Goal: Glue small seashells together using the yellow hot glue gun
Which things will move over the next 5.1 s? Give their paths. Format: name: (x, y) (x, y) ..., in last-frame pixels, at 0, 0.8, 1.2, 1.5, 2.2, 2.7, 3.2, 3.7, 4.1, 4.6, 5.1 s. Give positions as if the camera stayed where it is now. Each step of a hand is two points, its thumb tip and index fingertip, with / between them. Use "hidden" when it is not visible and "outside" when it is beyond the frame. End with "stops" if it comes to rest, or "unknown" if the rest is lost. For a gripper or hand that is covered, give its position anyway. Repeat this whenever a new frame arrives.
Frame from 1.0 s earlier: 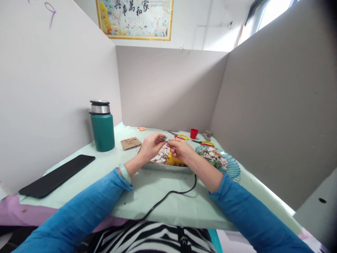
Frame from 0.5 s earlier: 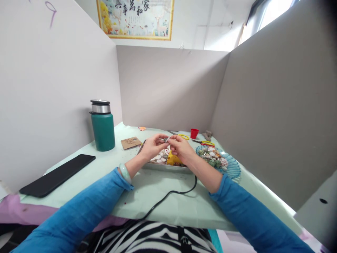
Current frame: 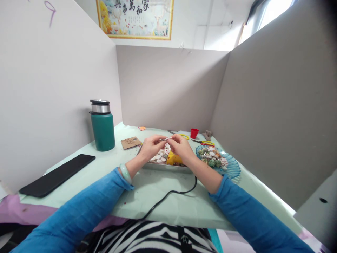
yellow hot glue gun: (174, 159) (175, 158) (178, 149) (192, 128) (184, 134) (183, 134) (178, 139) (174, 144) stops
small white seashell piece: (167, 139) (165, 136) (163, 136) (166, 139) (171, 142) (171, 142) (163, 136) stops
left hand: (167, 142)/(168, 140) (164, 138)/(165, 138) (164, 138)/(163, 138) (166, 140)/(165, 139) (169, 145)/(170, 144) (169, 145)/(169, 144) (161, 138)/(160, 137) stops
right hand: (168, 139)/(171, 141) (177, 157)/(179, 153) (179, 153)/(180, 153) (181, 136)/(182, 133) (176, 142)/(177, 141) (174, 142)/(176, 141) (174, 145)/(174, 146) (176, 149)/(175, 149) stops

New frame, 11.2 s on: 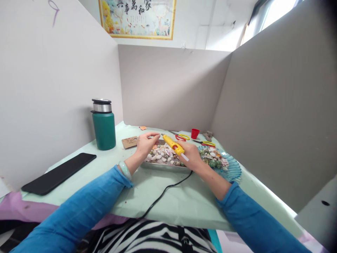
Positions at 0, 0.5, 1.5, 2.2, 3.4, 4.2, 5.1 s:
yellow hot glue gun: (174, 144) (173, 144) (173, 144) (174, 144) (173, 144) (173, 156) (173, 156)
small white seashell piece: (161, 135) (161, 135) (160, 135) (161, 135) (160, 135) (168, 141) (168, 139)
left hand: (160, 136)/(159, 135) (160, 136)/(159, 135) (160, 136)/(159, 135) (160, 136)/(159, 135) (160, 135)/(159, 135) (167, 137)/(166, 137) (168, 138)/(168, 136)
right hand: (178, 151)/(175, 150) (178, 151)/(175, 150) (178, 153)/(174, 150) (178, 150)/(176, 150) (178, 152)/(175, 150) (173, 143)/(173, 143) (179, 138)/(179, 141)

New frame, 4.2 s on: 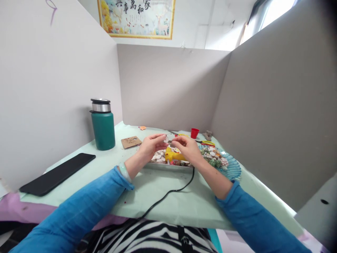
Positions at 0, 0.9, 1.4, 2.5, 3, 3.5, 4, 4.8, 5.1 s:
left hand: (166, 137)/(165, 136) (167, 138)/(168, 135) (170, 141)/(170, 138) (171, 143)/(170, 139) (172, 144)/(171, 141) stops
right hand: (173, 143)/(172, 143) (178, 138)/(178, 140) (178, 141)/(177, 142) (177, 143)/(177, 145) stops

